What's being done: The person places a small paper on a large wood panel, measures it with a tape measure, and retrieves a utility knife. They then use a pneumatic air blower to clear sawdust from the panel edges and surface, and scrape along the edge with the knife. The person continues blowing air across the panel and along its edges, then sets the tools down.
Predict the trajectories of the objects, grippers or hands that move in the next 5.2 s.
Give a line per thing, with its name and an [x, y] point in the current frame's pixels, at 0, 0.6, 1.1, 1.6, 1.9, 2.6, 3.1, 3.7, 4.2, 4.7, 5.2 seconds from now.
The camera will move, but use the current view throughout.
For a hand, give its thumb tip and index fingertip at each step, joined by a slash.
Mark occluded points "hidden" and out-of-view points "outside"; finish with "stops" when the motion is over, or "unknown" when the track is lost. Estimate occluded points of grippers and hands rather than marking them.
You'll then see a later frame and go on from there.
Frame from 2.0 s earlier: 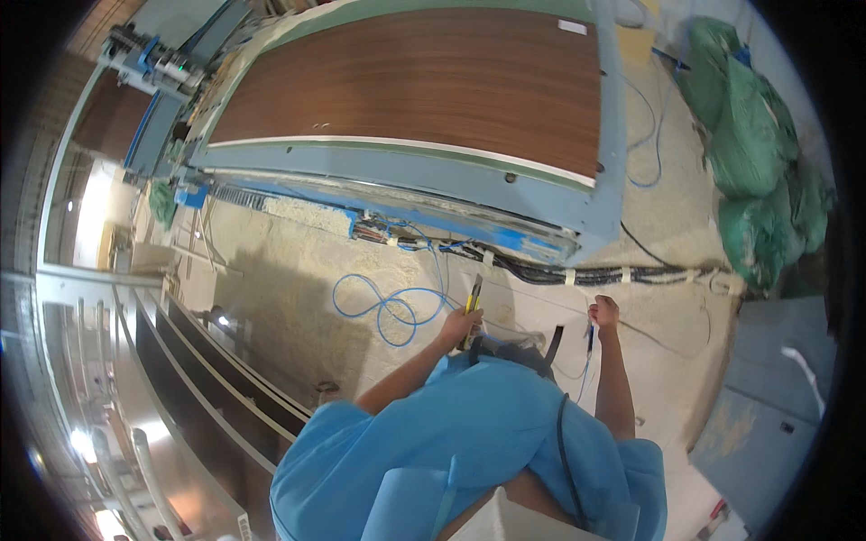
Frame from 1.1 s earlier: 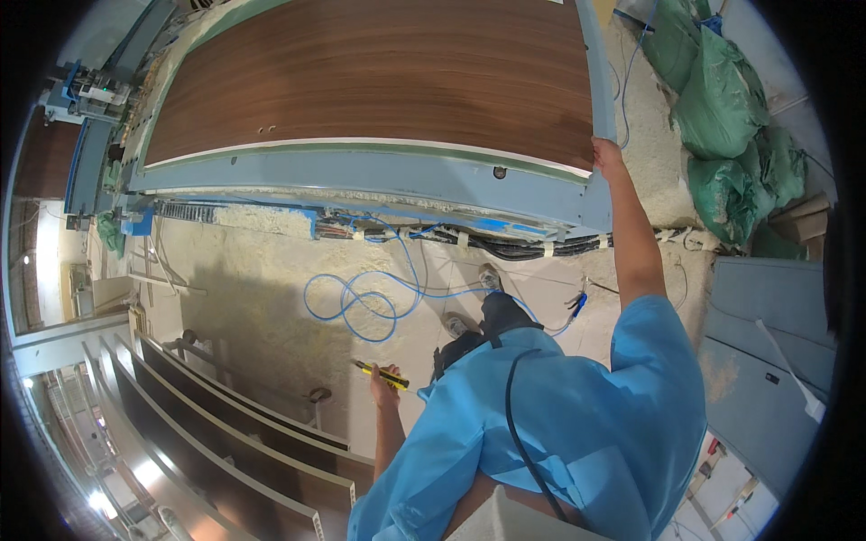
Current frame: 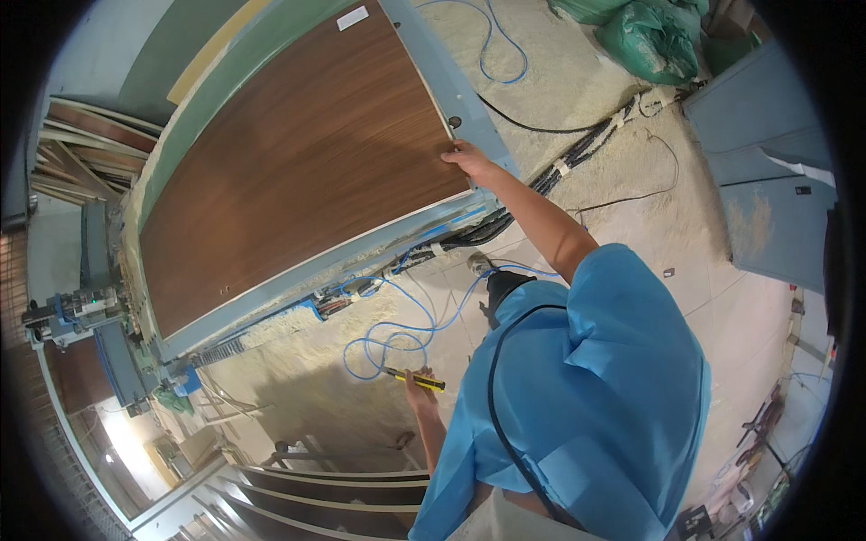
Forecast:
yellow utility knife: [417, 379] [485, 379] [580, 354] [562, 252] [533, 162] [459, 46] [471, 69] [518, 148] [525, 219] [412, 219] [491, 183]
large brown wood panel: [298, 183] [297, 177] [332, 189] [320, 180] stops
left hand: [404, 372]/[417, 373] [469, 377]/[485, 372] [568, 358]/[575, 343] [567, 252]/[561, 240] [556, 206]/[549, 195] [530, 354]/[535, 350] [505, 341]/[508, 337] [476, 372]/[478, 368] [473, 374]/[476, 368] [499, 393]/[501, 387] [502, 377]/[505, 371]
right hand: [440, 155]/[446, 143] [431, 167]/[428, 161] [473, 165]/[470, 162] [589, 249]/[573, 251] [552, 166]/[553, 166] [451, 44]/[459, 50] [468, 69]/[471, 72] [517, 147]/[518, 148] [537, 221]/[523, 222] [429, 209]/[422, 213] [516, 173]/[509, 177]

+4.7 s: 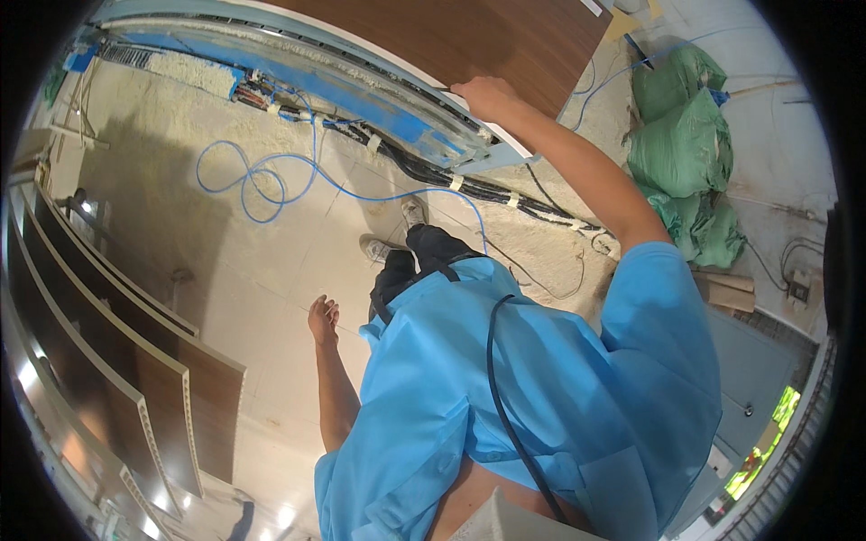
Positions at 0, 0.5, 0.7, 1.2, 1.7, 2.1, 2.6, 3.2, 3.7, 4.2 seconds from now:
yellow utility knife: [452, 91] [522, 142] [502, 129] [442, 96] [276, 21] outside outside [322, 20] [432, 93] [237, 4]
left hand: [321, 298]/[325, 295] [335, 287]/[340, 285] [322, 262]/[325, 256] [310, 254]/[317, 250] [235, 249]/[242, 246] [236, 236]/[244, 234] [184, 217]/[193, 214] [218, 211]/[225, 212] [213, 197]/[220, 193] [176, 189]/[182, 189]
right hand: [475, 100]/[462, 97] [546, 157]/[535, 154] [572, 183]/[566, 179] [447, 105]/[460, 102] [280, 26]/[278, 19] outside outside [339, 17]/[336, 20] [429, 83]/[440, 87] [247, 1]/outside

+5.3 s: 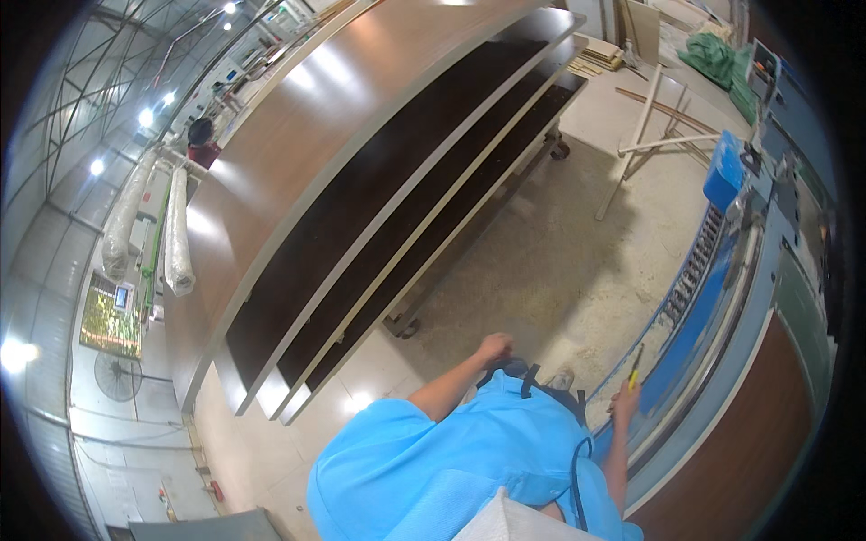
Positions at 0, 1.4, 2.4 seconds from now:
yellow utility knife: [633, 376] [641, 359] [610, 318]
left hand: [510, 340]/[512, 342] [708, 227]/[706, 235] [766, 339]/[758, 342]
right hand: [628, 379]/[624, 386] [640, 352]/[630, 359] [615, 304]/[610, 303]

